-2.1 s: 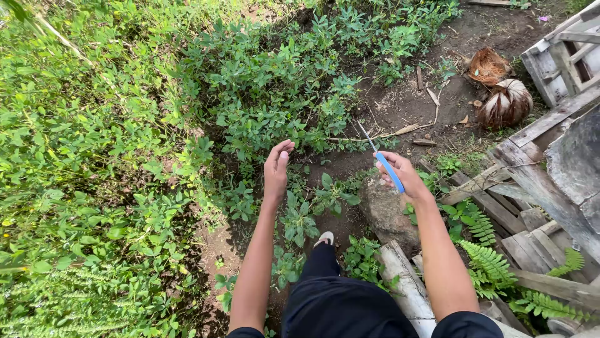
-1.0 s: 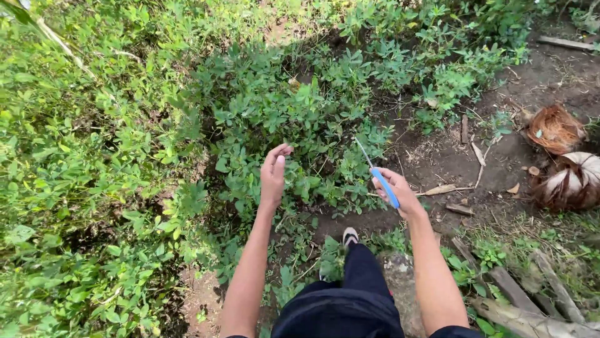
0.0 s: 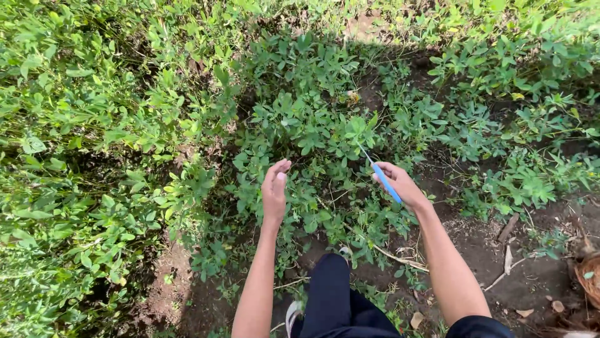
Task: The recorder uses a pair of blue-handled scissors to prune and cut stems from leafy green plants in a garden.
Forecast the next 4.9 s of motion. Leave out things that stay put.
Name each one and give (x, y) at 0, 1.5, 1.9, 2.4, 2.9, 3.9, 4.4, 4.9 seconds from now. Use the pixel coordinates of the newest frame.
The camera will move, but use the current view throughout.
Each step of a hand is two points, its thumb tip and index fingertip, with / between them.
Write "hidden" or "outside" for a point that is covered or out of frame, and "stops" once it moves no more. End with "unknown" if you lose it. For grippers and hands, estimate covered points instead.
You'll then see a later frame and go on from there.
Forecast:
blue-handled scissors: (377, 170) (334, 116) (333, 119) (337, 130) (339, 132) (335, 123) (337, 133) (331, 135)
left hand: (282, 173)/(286, 162) (308, 113)/(308, 107) (307, 117)/(308, 111) (306, 122)/(307, 116) (310, 120)/(311, 115) (308, 120)/(310, 115) stops
right hand: (373, 177)/(371, 167) (333, 119)/(337, 113) (332, 123)/(334, 120) (334, 136)/(338, 129) (333, 138)/(339, 132) (331, 128)/(337, 124) (332, 137)/(341, 131) (325, 140)/(336, 132)

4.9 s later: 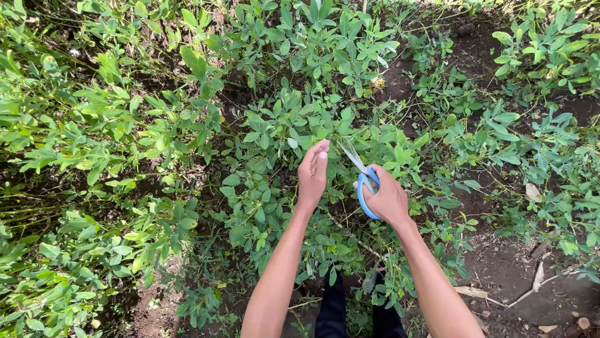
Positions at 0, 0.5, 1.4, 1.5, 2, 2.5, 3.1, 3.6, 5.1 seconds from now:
blue-handled scissors: (364, 175) (356, 165) (361, 174) (360, 173) (354, 164) (354, 162) (353, 166) (355, 168) outside
left hand: (324, 154)/(326, 141) (325, 155)/(327, 142) (324, 155)/(325, 142) (323, 155)/(323, 142) (321, 157)/(322, 145) (323, 157)/(325, 145) (323, 157)/(325, 145) (320, 158)/(322, 146) outside
right hand: (355, 185)/(370, 169) (350, 173)/(361, 162) (352, 181)/(366, 169) (354, 180)/(367, 168) (349, 171)/(362, 160) (349, 169)/(360, 163) (347, 171)/(354, 167) (347, 174)/(352, 176) outside

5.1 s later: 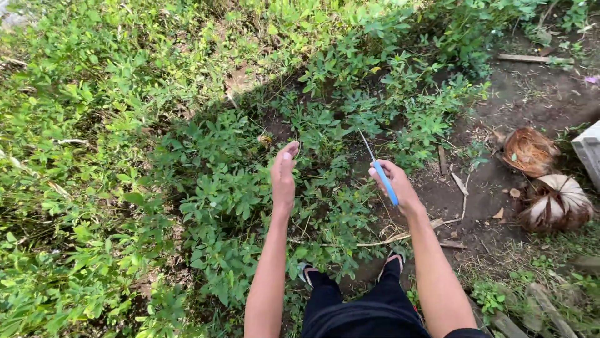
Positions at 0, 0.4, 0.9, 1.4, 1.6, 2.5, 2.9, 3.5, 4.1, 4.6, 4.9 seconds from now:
blue-handled scissors: (378, 167) (483, 143) (565, 137) (572, 118) (554, 92) (524, 23) outside outside (444, 16) (420, 31) (415, 31)
left hand: (286, 153)/(294, 143) (382, 122)/(385, 112) (483, 101)/(483, 94) (495, 72)/(490, 68) (476, 51)/(472, 50) (441, 3)/(436, 5) outside outside outside/(399, 0) (394, 22)/(393, 20) (392, 25)/(391, 23)
right hand: (370, 171)/(370, 166) (477, 149)/(471, 143) (562, 141)/(553, 134) (568, 119)/(557, 119) (549, 95)/(541, 92) (521, 23)/(512, 30) outside/(518, 0) outside/(471, 2) (442, 16)/(441, 20) (418, 32)/(418, 34) (413, 33)/(412, 35)

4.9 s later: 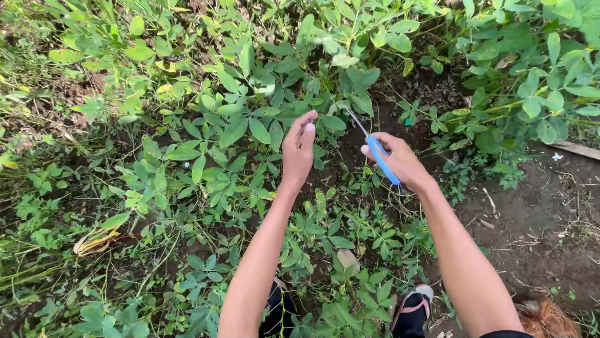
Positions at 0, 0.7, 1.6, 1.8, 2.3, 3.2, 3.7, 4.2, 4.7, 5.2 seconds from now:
blue-handled scissors: (371, 142) (369, 143) (362, 144) (366, 147) (362, 144) (363, 136) (402, 144) outside hidden hidden
left hand: (311, 126)/(314, 113) (319, 124)/(321, 111) (329, 123)/(332, 112) (328, 122)/(331, 111) (324, 124)/(328, 115) (315, 128)/(319, 118) (328, 134)/(336, 117) (539, 204)/(544, 165) unknown
right hand: (363, 150)/(366, 144) (362, 152)/(364, 143) (354, 153)/(356, 148) (359, 155)/(358, 150) (354, 152)/(354, 147) (354, 145)/(357, 144) (393, 154)/(388, 148) outside unknown

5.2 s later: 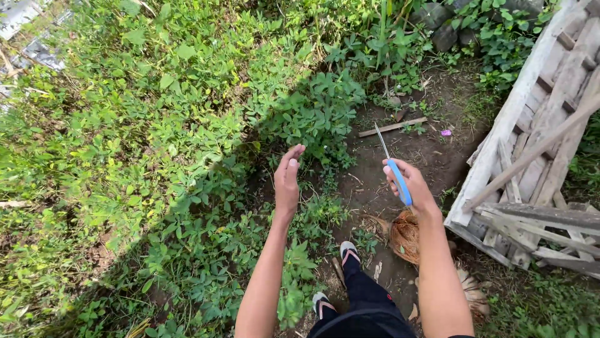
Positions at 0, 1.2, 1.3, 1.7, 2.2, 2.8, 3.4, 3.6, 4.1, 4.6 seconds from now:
blue-handled scissors: (391, 163) (456, 159) (454, 153) (432, 123) (414, 88) (404, 75) (367, 87) (361, 88) stops
left hand: (294, 159)/(299, 146) (347, 137)/(351, 128) (349, 133)/(354, 124) (332, 104)/(339, 98) (323, 65)/(329, 64) (328, 66)/(330, 69) (334, 83)/(335, 81) (334, 85)/(334, 82) (335, 82)/(335, 81) (337, 79)/(337, 78)
right hand: (386, 169)/(383, 163) (452, 164)/(445, 160) (450, 158)/(443, 155) (428, 127)/(422, 125) (410, 90)/(406, 92) (401, 77)/(398, 79) (365, 90)/(368, 87) (359, 91)/(362, 88) (354, 89)/(357, 85) (357, 89)/(362, 87)

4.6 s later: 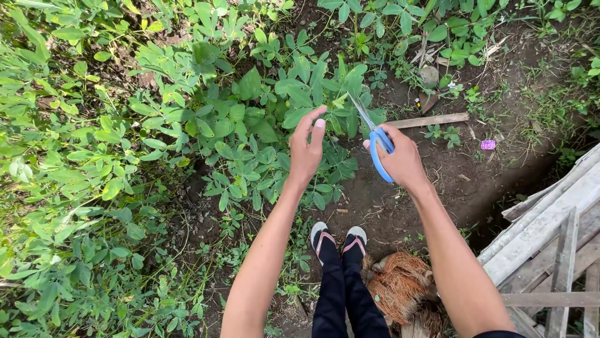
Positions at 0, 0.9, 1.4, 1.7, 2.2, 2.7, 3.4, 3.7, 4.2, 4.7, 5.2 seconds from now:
blue-handled scissors: (374, 134) (371, 134) (365, 133) (360, 129) (362, 129) (362, 131) (365, 135) (364, 138) (359, 137) (359, 139) (355, 134)
right hand: (365, 144)/(377, 132) (362, 144)/(373, 135) (356, 149)/(372, 130) (351, 144)/(365, 128) (355, 139)/(366, 132) (353, 145)/(370, 135) (357, 148)/(372, 137) (357, 153)/(372, 142) (351, 146)/(365, 137) (351, 150)/(367, 142) (348, 141)/(362, 143)

